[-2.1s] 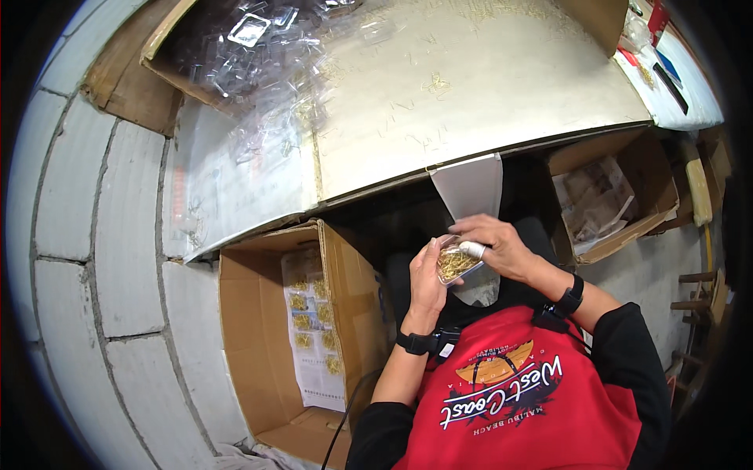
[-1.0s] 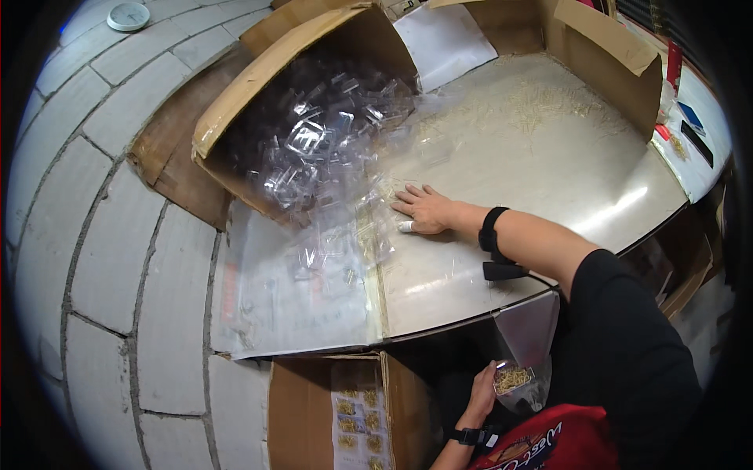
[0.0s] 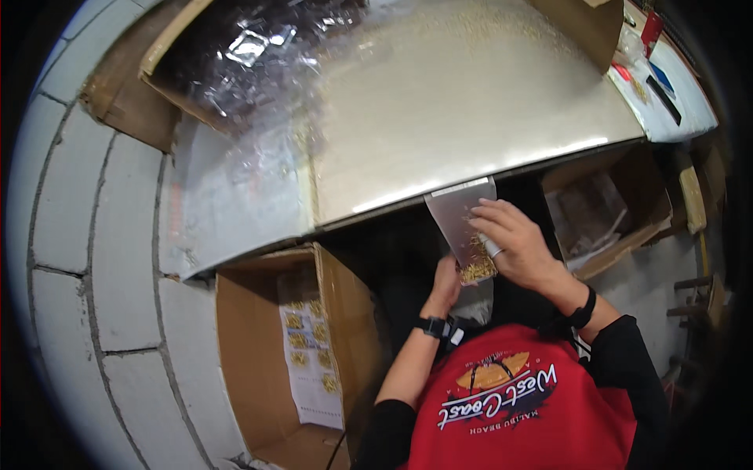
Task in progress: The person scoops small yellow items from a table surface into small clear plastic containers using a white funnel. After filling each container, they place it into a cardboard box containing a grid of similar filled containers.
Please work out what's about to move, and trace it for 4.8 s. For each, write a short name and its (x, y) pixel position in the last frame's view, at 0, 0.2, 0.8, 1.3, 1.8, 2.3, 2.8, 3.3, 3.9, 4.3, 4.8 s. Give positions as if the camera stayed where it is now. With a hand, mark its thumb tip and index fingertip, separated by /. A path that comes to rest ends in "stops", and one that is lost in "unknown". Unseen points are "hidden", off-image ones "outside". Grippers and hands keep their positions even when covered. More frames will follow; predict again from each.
clear plastic container: (475, 269) (474, 277) (453, 290) (457, 288) (462, 288) (463, 283) (470, 290) (464, 284) (463, 280) (454, 280) (260, 308)
left hand: (455, 244)/(474, 249) (454, 256)/(474, 256) (432, 264)/(459, 262) (439, 265)/(461, 259) (453, 272)/(462, 260) (449, 271)/(456, 262) (456, 273)/(462, 265) (451, 269)/(456, 260) (443, 267)/(451, 258) (427, 267)/(445, 258) (227, 310)/(241, 295)
right hand: (490, 239)/(477, 222) (524, 253)/(512, 241) (479, 297)/(458, 283) (480, 298)/(463, 279) (483, 286)/(467, 262) (498, 262)/(488, 238) (471, 263)/(457, 260) (472, 265)/(457, 250) (483, 247)/(462, 241) (470, 269)/(456, 250) (476, 235)/(462, 212)

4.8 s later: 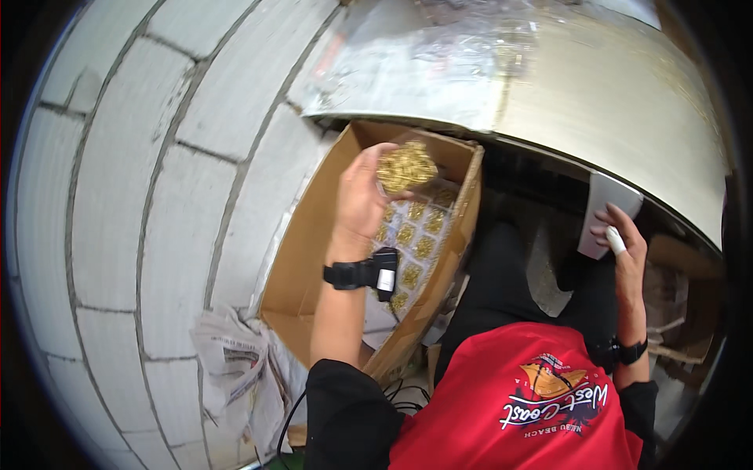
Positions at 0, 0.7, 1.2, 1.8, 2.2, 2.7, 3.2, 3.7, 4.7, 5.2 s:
clear plastic container: (406, 168) (360, 275) hidden hidden hidden hidden hidden hidden hidden hidden
clear plastic container: hidden hidden hidden (507, 66) (506, 67) (509, 58) (580, 116) (581, 170) (549, 264) (571, 270)
bunch of small gold hooks: hidden hidden hidden (645, 96) (627, 122) (630, 127) (644, 131) (644, 131) (610, 116) (600, 240)
left hand: (372, 151)/(392, 147) (351, 286)/(352, 284) (353, 207)/(354, 208) (440, 73)/(442, 75) (497, 67)/(481, 65) (511, 57)/(505, 52) (567, 127)/(572, 121) (561, 127)/(572, 138) (541, 236)/(548, 245) (564, 241)/(575, 250)
right hand: (611, 229)/(608, 204) (567, 254)/(562, 243) (676, 154)/(679, 139) (643, 102)/(649, 88) (645, 143)/(639, 117) (642, 154)/(645, 128) (615, 134)/(613, 122) (602, 171)/(598, 164) (628, 122)/(635, 104) (645, 212)/(649, 189)

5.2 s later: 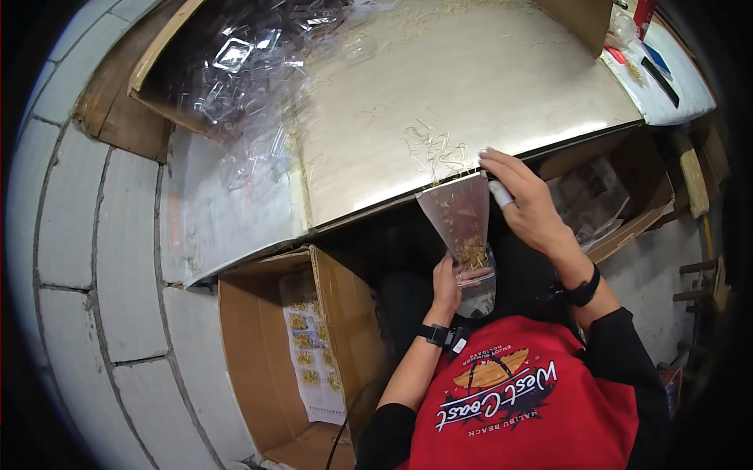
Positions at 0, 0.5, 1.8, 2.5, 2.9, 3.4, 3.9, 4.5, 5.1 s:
clear plastic container: (474, 268) (472, 271) (461, 295) (457, 288) (441, 284) (425, 289) (426, 295) (435, 293) (419, 300)
bunch of small gold hooks: (468, 244) (471, 271) (460, 295) (455, 285) (441, 281) (433, 286) (432, 286) (440, 282) (426, 285)
left hand: (449, 251)/(468, 248) (447, 253)/(465, 251) (436, 270)/(463, 275) (424, 256)/(453, 258) (423, 258)/(439, 251) (395, 263)/(430, 254) (395, 268)/(430, 256) (406, 264)/(434, 255) (406, 267)/(419, 258)
right hand: (497, 186)/(487, 162) (512, 195)/(503, 173) (481, 265)/(472, 255) (462, 268)/(456, 263) (464, 283)/(444, 265) (448, 276)/(422, 259) (436, 270)/(424, 260) (432, 260)/(428, 252) (454, 298)/(429, 276)

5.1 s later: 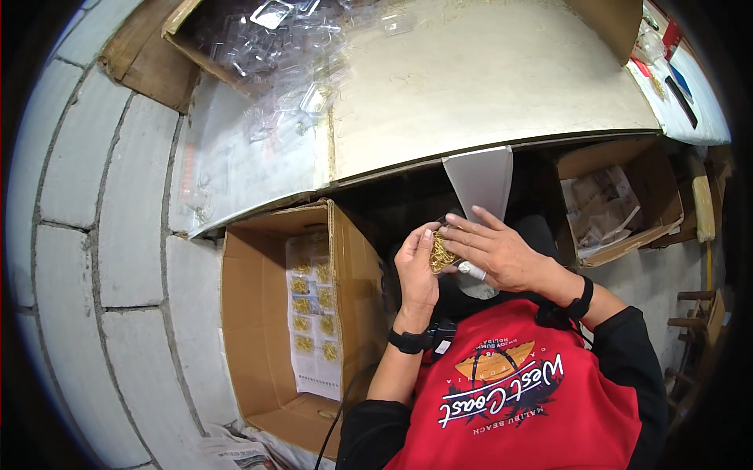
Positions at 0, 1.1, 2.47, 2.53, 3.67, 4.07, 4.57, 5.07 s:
clear plastic container: (444, 253) (240, 294) (362, 382) (362, 382) hidden hidden hidden hidden
clear plastic container: hidden hidden hidden hidden (383, 31) (393, 75) (413, 245) (466, 266)
bunch of small gold hooks: (441, 254) (279, 262) hidden hidden hidden hidden hidden hidden
bunch of small gold hooks: hidden hidden hidden hidden (436, 50) (468, 80) (483, 106) (475, 101)
left hand: (424, 231)/(437, 225) (253, 256)/(259, 243) (362, 370)/(365, 367) (355, 354)/(358, 352) (381, 39)/(370, 44) (380, 78)/(377, 77) (401, 256)/(395, 233) (448, 250)/(455, 252)
right hand: (468, 268)/(447, 242) (469, 242)/(450, 230) (446, 242)/(433, 236) (443, 240)/(427, 232) (438, 45)/(438, 30) (476, 95)/(472, 69) (517, 93)/(511, 74) (474, 80)/(466, 58)

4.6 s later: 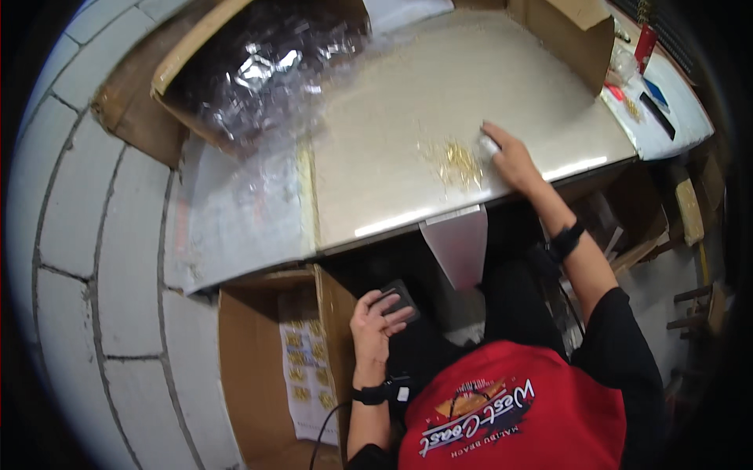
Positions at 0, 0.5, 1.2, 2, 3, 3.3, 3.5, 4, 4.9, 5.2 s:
clear plastic container: (397, 303) (450, 315) (474, 296) (471, 298) (431, 316) (422, 308) (429, 303) (426, 308) (402, 311) (320, 314)
bunch of small gold hooks: (456, 162) (448, 158) (460, 262) (475, 295) (432, 315) (420, 308) (428, 302) (426, 308) (399, 311) (322, 312)
left hand: (385, 315)/(378, 293) (432, 303)/(438, 303) (452, 279)/(469, 279) (454, 277)/(472, 279) (403, 295)/(425, 293) (398, 285)/(418, 281) (395, 285)/(423, 280) (406, 289)/(419, 282) (372, 295)/(393, 288) (277, 315)/(302, 301)
right hand: (489, 146)/(482, 126) (446, 137)/(438, 114) (456, 220)/(446, 195) (479, 291)/(460, 281) (429, 297)/(422, 287) (430, 316)/(412, 296) (442, 299)/(424, 273) (441, 318)/(422, 289) (431, 328)/(406, 313) (450, 294)/(433, 286)

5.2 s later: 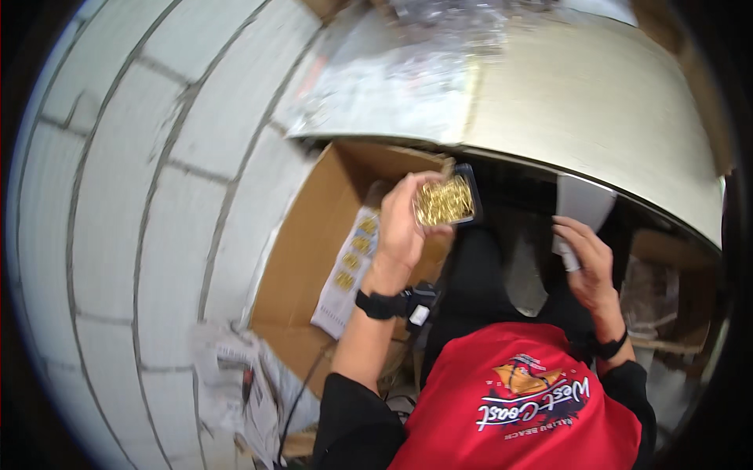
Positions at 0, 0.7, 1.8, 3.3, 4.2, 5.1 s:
clear plastic container: (445, 200) (367, 334) (339, 307) hidden hidden hidden
clear plastic container: hidden hidden hidden hidden (610, 206) (488, 130)
bunch of small gold hooks: (444, 201) (367, 334) hidden hidden hidden hidden
left hand: (404, 179)/(433, 180) (352, 329)/(355, 330) (341, 303)/(340, 302) (333, 270)/(330, 268) (521, 206)/(525, 195) (501, 148)/(478, 107)
right hand: (564, 247)/(559, 228) (567, 266)/(556, 252) (578, 334)/(577, 319) (540, 235)/(542, 234) (618, 197)/(614, 186) (501, 118)/(504, 115)

